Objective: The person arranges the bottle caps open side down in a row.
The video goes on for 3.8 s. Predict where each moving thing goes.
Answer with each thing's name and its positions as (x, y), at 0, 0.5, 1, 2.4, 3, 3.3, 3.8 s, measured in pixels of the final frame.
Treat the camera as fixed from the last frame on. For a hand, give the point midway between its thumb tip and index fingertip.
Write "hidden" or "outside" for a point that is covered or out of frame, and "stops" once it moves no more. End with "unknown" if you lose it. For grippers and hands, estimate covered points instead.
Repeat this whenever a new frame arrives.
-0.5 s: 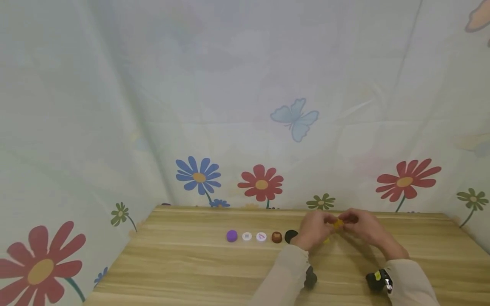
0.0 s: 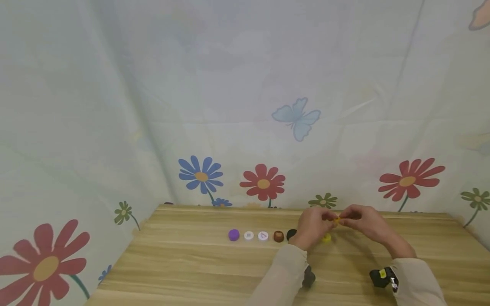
orange-yellow bottle cap: (337, 220) (337, 218) (335, 219) (337, 228) (338, 234) stops
left hand: (330, 219) (329, 217) (329, 216) (330, 226) (330, 234) (330, 234) (330, 226)
right hand: (332, 218) (330, 218) (330, 216) (332, 227) (333, 235) stops

